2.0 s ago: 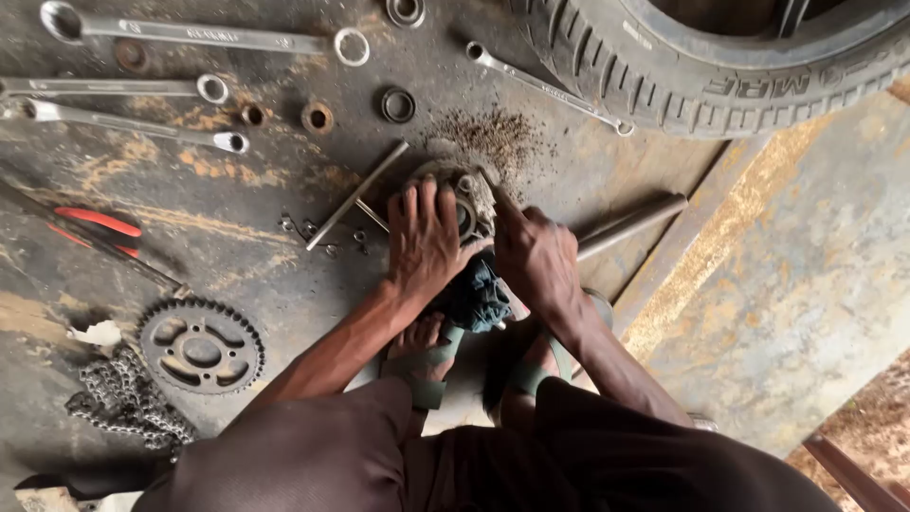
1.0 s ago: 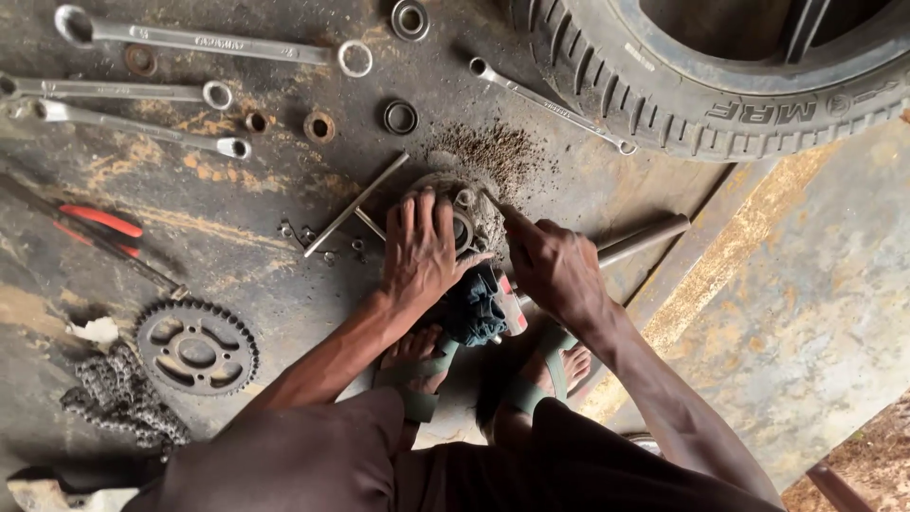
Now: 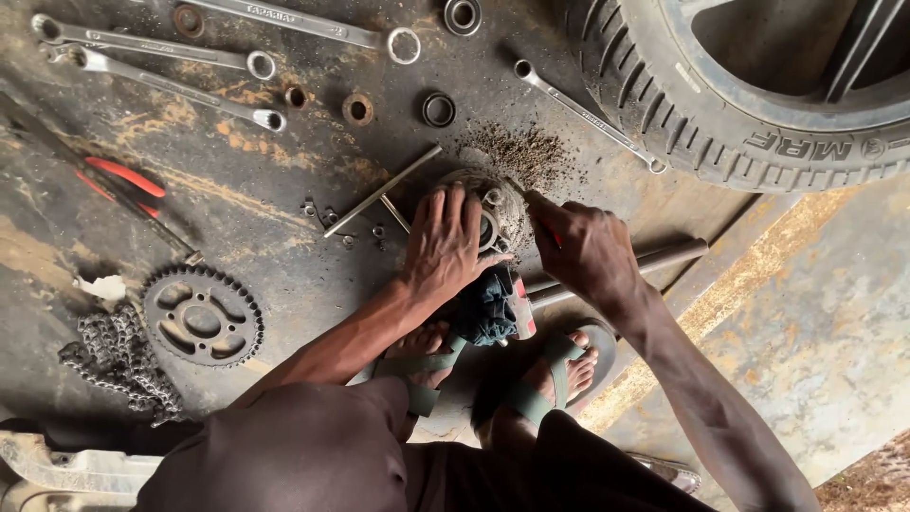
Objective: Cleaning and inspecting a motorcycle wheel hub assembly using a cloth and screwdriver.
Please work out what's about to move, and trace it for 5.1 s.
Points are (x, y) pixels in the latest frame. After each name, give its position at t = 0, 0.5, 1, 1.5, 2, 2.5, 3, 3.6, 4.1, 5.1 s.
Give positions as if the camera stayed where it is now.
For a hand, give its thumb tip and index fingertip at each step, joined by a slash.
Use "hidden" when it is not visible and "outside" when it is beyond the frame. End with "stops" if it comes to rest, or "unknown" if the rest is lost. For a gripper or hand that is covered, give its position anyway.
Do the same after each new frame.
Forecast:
red-handled screwdriver: (549, 228) (553, 225) (544, 222) (534, 218) (534, 223) (511, 205) (514, 183) (564, 217) (538, 245) (538, 258)
left hand: (508, 262)/(471, 200) (508, 263)/(471, 201) (505, 263)/(470, 201) (505, 262)/(470, 198) (499, 262)/(469, 198) (504, 264)/(468, 202) (502, 260)/(459, 180) (491, 249)/(466, 169) (491, 239)/(464, 168) (500, 241)/(464, 174)
right hand: (540, 213)/(525, 199) (542, 216)/(528, 200) (539, 217)/(522, 198) (524, 207)/(507, 190) (521, 211)/(508, 191) (510, 192)/(504, 201) (526, 177)/(489, 169) (558, 230)/(526, 211) (538, 239)/(531, 198) (531, 267)/(535, 232)

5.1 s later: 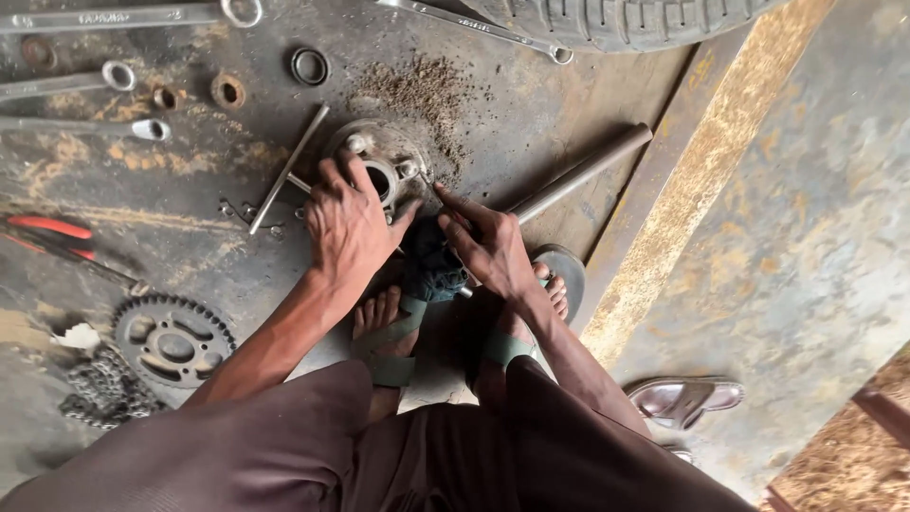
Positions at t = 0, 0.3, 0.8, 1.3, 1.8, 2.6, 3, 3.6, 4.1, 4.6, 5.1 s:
red-handled screwdriver: (452, 210) (448, 201) (450, 205) (447, 205) (455, 213) (467, 191) (469, 191) (453, 208) (456, 208) (470, 182) (476, 171)
left hand: (416, 204)/(343, 149) (412, 199)/(347, 161) (412, 203)/(347, 165) (415, 196)/(349, 168) (414, 202)/(348, 170) (416, 201)/(345, 167) (413, 199)/(350, 170) (411, 202)/(345, 173) (407, 206)/(344, 174) (409, 205)/(344, 172) (414, 216)/(335, 175)
right hand: (445, 223)/(441, 185) (436, 203)/(438, 159) (440, 210)/(441, 167) (437, 218)/(438, 169) (448, 216)/(443, 172) (467, 205)/(438, 167) (473, 195)/(451, 184) (441, 212)/(435, 172) (445, 215)/(441, 169) (476, 200)/(440, 172) (472, 176)/(449, 150)

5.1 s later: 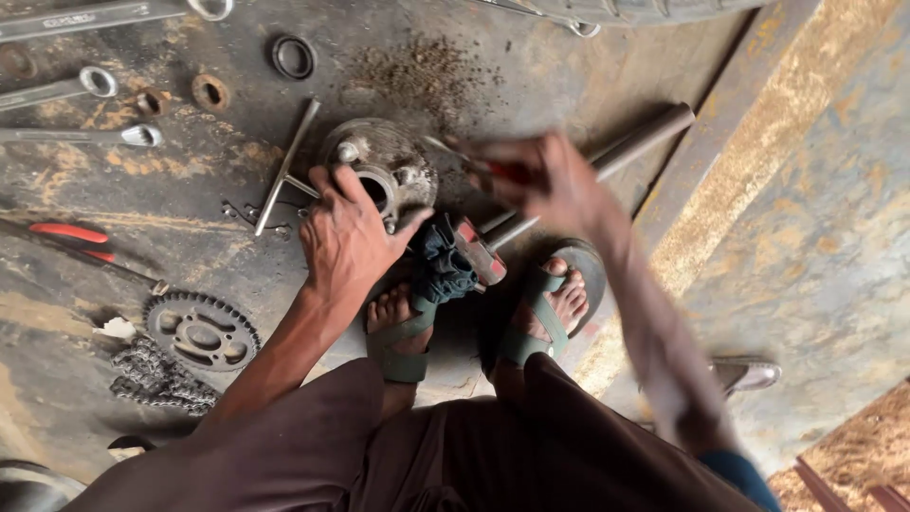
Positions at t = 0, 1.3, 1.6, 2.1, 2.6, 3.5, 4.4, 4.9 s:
metal wheel hub: (378, 174) (405, 166) stops
red-handled screwdriver: (491, 168) (459, 193) (468, 192) (458, 173) (473, 180) (463, 191) (472, 197) (455, 165)
left hand: (427, 211)/(340, 172) (431, 203)/(393, 123) (417, 203)/(394, 123) (423, 206)/(394, 123) (422, 199)/(397, 120) (429, 206)/(389, 130) stops
right hand: (487, 173)/(460, 144) (441, 194)/(424, 147) (460, 196)/(452, 161) (449, 179)/(435, 131) (463, 184)/(451, 137) (452, 193)/(439, 150) (457, 200)/(442, 159) (449, 169)/(422, 134)

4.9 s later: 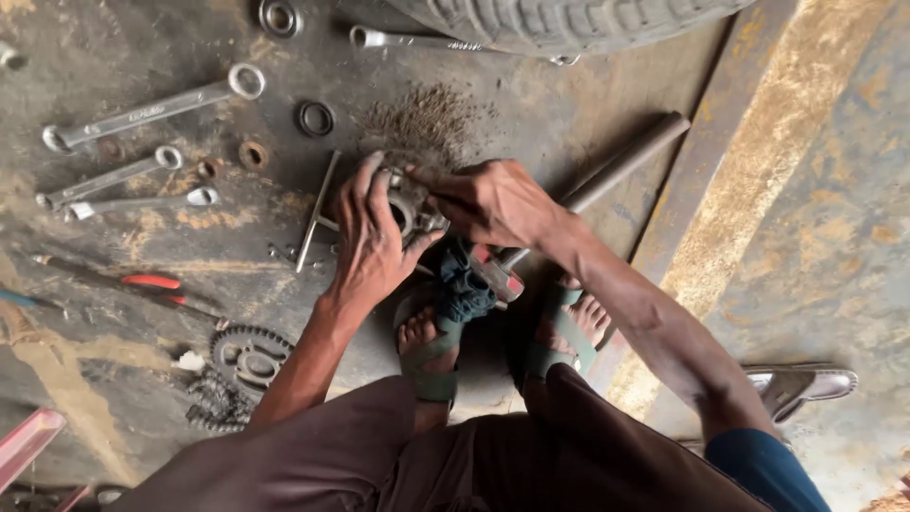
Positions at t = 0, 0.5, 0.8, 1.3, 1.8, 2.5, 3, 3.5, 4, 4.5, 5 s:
red-handled screwdriver: (446, 196) (449, 195) (451, 197) (475, 238) (469, 248) (469, 230) (475, 221) (497, 229) (495, 241) (479, 223) (483, 234)
right hand: (441, 200)/(414, 172) (450, 195)/(418, 167) (451, 198)/(420, 163) (475, 250)/(450, 214) (470, 263)/(443, 221) (493, 240)/(451, 201) (481, 233)/(452, 195) (521, 248)/(489, 220) (514, 271)/(505, 238) (503, 240)/(505, 224) (500, 247)/(467, 209)

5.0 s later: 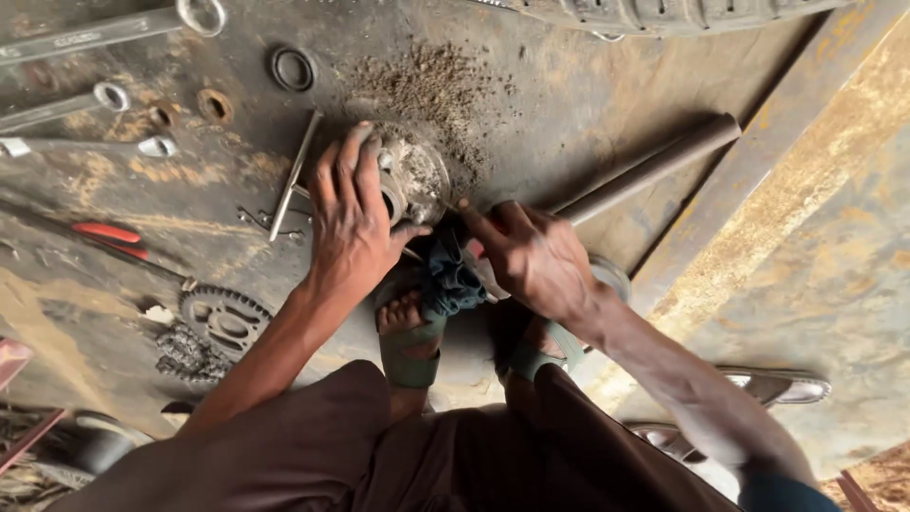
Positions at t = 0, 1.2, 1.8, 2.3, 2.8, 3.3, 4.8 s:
metal wheel hub: (400, 179) (383, 186) (383, 185) (381, 176) (367, 173) (364, 168) (363, 164)
red-handled screwdriver: (476, 233) (442, 189) (420, 162) (456, 240) (448, 221) (436, 195) (414, 172)
left hand: (431, 232)/(372, 140) (426, 232)/(342, 141) (427, 223)/(331, 133) (420, 215)/(342, 124) (400, 214)/(342, 137) (388, 203)/(331, 141) (381, 207)/(322, 144)
right hand: (494, 248)/(460, 204) (456, 198)/(423, 149) (450, 173)/(404, 129) (471, 251)/(437, 202) (461, 231)/(428, 179) (430, 198)/(406, 175) (415, 171)/(391, 138)

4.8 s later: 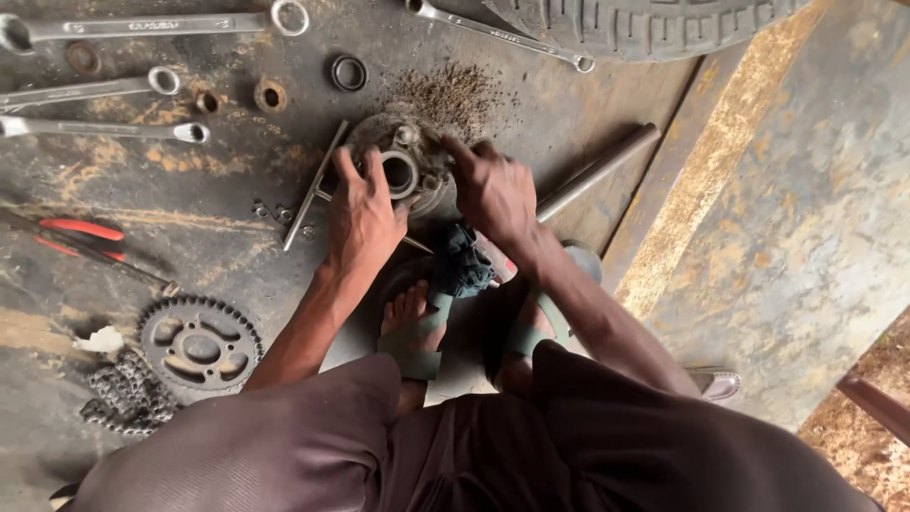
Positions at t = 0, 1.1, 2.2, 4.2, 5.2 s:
metal wheel hub: (397, 168) (390, 161) (393, 161) (280, 145) (355, 204)
red-handled screwdriver: (455, 164) (483, 170) (467, 127) (520, 175) (520, 175)
dark teal cloth: (459, 262) (459, 262) (459, 262) (657, 21) (415, 176)
left hand: (404, 208)/(367, 147) (409, 192)/(360, 140) (414, 192)/(366, 139) (303, 187)/(233, 115) (380, 240)/(311, 174)
right hand: (455, 164)/(441, 135) (463, 186)/(446, 161) (467, 169)/(426, 125) (733, 88)/(710, 60) (391, 176)/(384, 122)

